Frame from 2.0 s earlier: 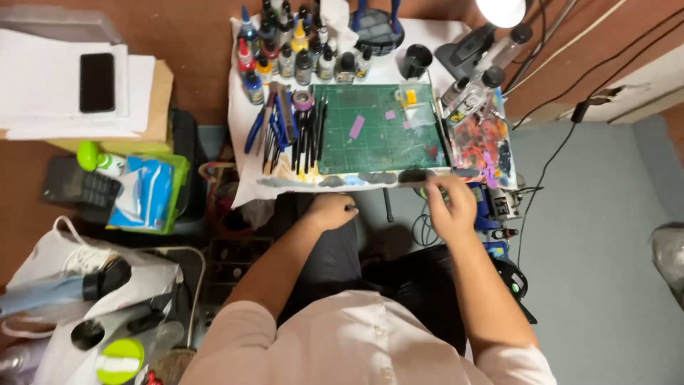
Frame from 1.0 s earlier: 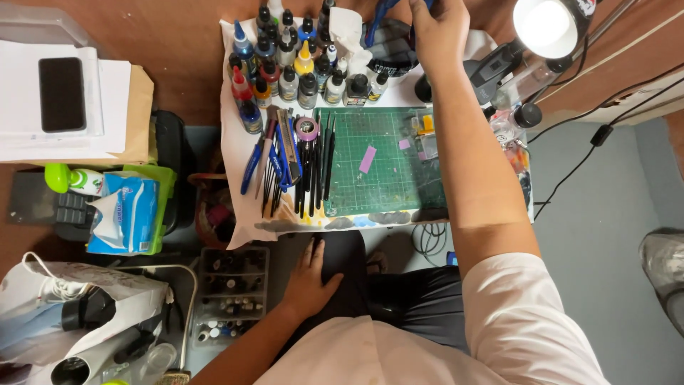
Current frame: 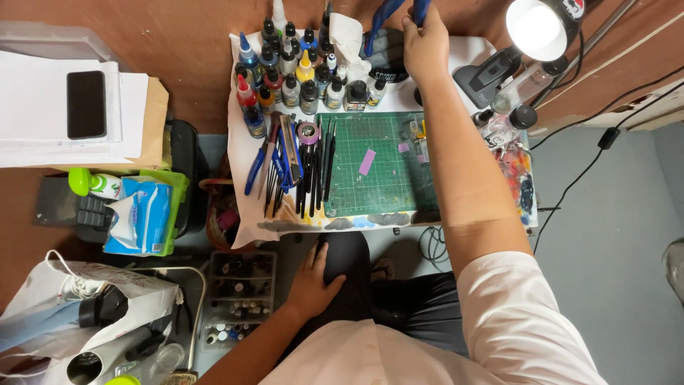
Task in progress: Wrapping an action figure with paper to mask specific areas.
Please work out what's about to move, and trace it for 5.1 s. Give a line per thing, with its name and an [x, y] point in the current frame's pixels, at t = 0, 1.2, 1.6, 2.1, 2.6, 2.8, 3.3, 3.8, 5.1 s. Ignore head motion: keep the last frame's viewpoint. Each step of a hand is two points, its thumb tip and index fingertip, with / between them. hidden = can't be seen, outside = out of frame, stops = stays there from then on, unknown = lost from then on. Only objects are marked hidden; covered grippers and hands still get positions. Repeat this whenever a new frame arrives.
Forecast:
Spider-Man action figure: [415, 6] [420, 1] [424, 5] outside [419, 2] [442, 2] [639, 50] outside outside
round black display base: [385, 53] [385, 53] [385, 53] [385, 53] [402, 28] [399, 40] [397, 49] [432, 123] [404, 24]
left hand: [343, 277]/[326, 244] [343, 278]/[326, 245] [361, 325]/[366, 297] [400, 284]/[412, 276] [385, 19]/[387, 28] [388, 38]/[394, 53] [384, 65]/[386, 80] [422, 160]/[433, 142] [393, 30]/[398, 26]
right hand: [408, 19]/[409, 12] [415, 19]/[416, 23] [418, 14]/[422, 17] [430, 12]/[432, 10] outside/[463, 12] [467, 5]/[472, 7] [556, 66]/[553, 59] [641, 257]/[629, 240] [604, 310]/[609, 299]

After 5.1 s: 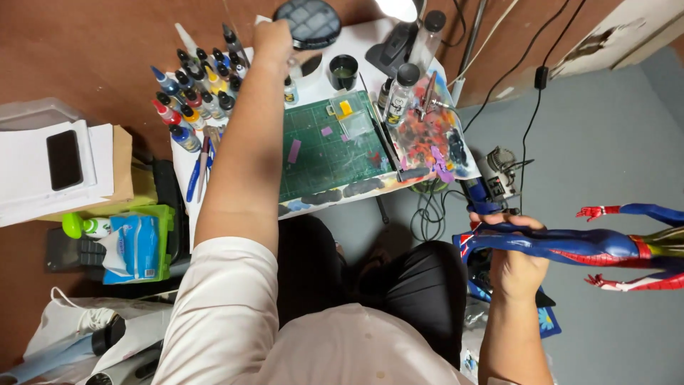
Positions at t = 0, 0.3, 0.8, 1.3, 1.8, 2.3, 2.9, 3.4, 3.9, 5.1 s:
Spider-Man action figure: [631, 249] [611, 252] [598, 243] [604, 234] [455, 204] [432, 211] [409, 201] [388, 202] [355, 190] [367, 201]
round black display base: [308, 24] [290, 42] [296, 55] stops
left hand: [282, 30]/[286, 26] [258, 40]/[260, 24] [261, 41]/[248, 23] unknown
right hand: [509, 233]/[513, 222] [508, 231]/[506, 220] [501, 227]/[500, 215] [493, 228]/[486, 225] [417, 243]/[418, 231] [426, 266]/[414, 250] [426, 248]/[398, 242] [392, 258]/[386, 241] [411, 257]/[408, 259] [404, 253]/[403, 253]

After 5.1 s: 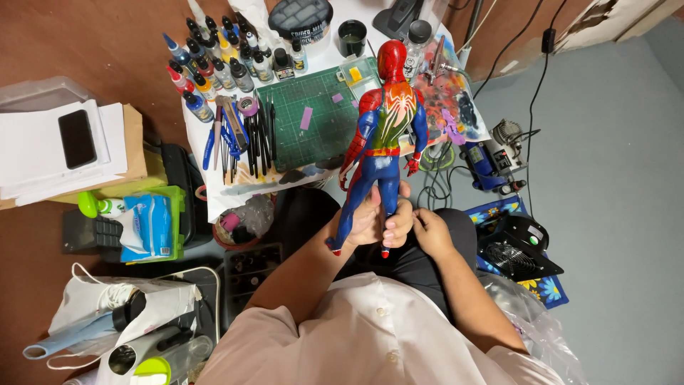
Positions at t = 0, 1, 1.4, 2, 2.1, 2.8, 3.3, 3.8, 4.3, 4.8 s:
Spider-Man action figure: [382, 148] [385, 143] [382, 144] [383, 144] [384, 144] [390, 149] [395, 148] [397, 150] [388, 144] [312, 133]
left hand: [374, 188]/[409, 192] [380, 177]/[375, 166] [379, 179]/[381, 167] [367, 177]/[384, 167] [367, 178]/[384, 168] [375, 182]/[388, 170] [389, 189]/[382, 179] [391, 190]/[375, 176] [376, 183]/[369, 174] [311, 167]/[318, 170]
right hand: [413, 217]/[412, 217] [410, 215]/[411, 220] [409, 215]/[411, 219] [408, 216]/[409, 218] [408, 216]/[409, 217] [409, 216]/[410, 218] [407, 218]/[408, 220] [406, 217]/[410, 220] [414, 213]/[412, 218] [386, 201]/[383, 193]

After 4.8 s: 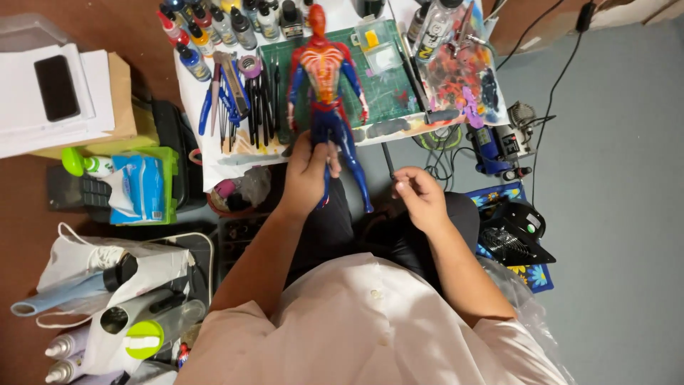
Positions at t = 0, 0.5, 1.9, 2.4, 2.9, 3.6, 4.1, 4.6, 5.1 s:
Spider-Man action figure: [326, 104] [333, 89] [324, 88] stops
white paper towel: hidden hidden hidden hidden outside [396, 247] [375, 253] [403, 205] [407, 197]
left hand: [323, 142]/[330, 146] [324, 128]/[323, 119] unknown
right hand: [398, 183]/[396, 174] [352, 156]/[358, 133] [393, 194]/[400, 203] [396, 194]/[395, 197] [411, 187]/[406, 186] [418, 215]/[425, 212] [383, 222]/[397, 183] [428, 169]/[428, 167] [438, 175]/[438, 168]

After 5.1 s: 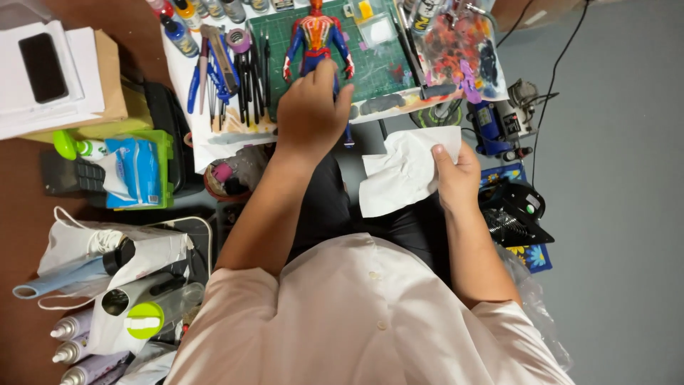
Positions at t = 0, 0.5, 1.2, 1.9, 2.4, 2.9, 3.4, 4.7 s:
Spider-Man action figure: [316, 53] [316, 53] [316, 53] [316, 53] [314, 61] [314, 64] [320, 62] [379, 133]
white paper towel: [406, 170] [416, 175] [370, 86] [350, 78] [354, 83] [354, 81] [373, 78] [427, 163]
left hand: [352, 89]/[340, 81] [380, 144]/[386, 133] [322, 80]/[321, 84] [323, 77]/[329, 56] [301, 82]/[307, 74] [316, 98]/[305, 75] [324, 97]/[304, 66] [346, 158]/[354, 127]
right hand: [438, 146]/[438, 140] [455, 119]/[451, 128] [402, 26]/[406, 34] [344, 64]/[339, 43] [344, 68]/[338, 45] [361, 73]/[351, 54] [369, 148]/[357, 104] [406, 203]/[421, 173]

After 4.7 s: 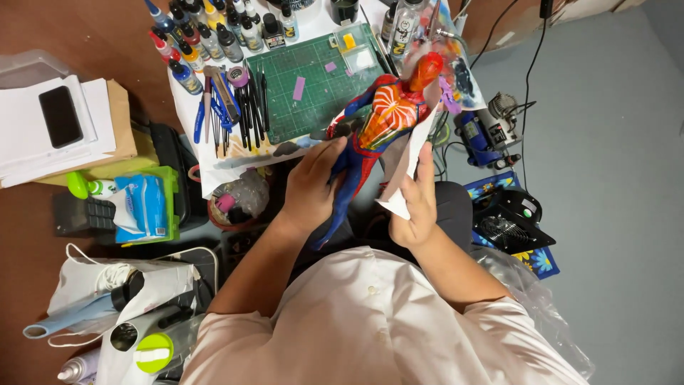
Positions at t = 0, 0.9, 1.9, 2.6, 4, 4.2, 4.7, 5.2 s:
Spider-Man action figure: [369, 144] [372, 142] [355, 143] [351, 147] [346, 137] [348, 138] [352, 139] [354, 138]
white paper towel: [411, 160] [399, 152] [378, 149] [376, 160] [372, 150] [372, 149] [376, 152] [392, 137]
left hand: [339, 168]/[343, 137] [347, 182]/[356, 140] [359, 172]/[360, 142] [360, 183]/[348, 145] [352, 169]/[325, 125] [353, 168]/[328, 125] [352, 168]/[333, 126] [336, 167]/[332, 130]
right hand: [397, 200]/[406, 169] [383, 202]/[383, 184] [370, 206]/[367, 191] [380, 223]/[384, 193] [400, 125]/[406, 122] [391, 125]/[410, 107] [406, 123]/[408, 118] [416, 120]/[409, 118]

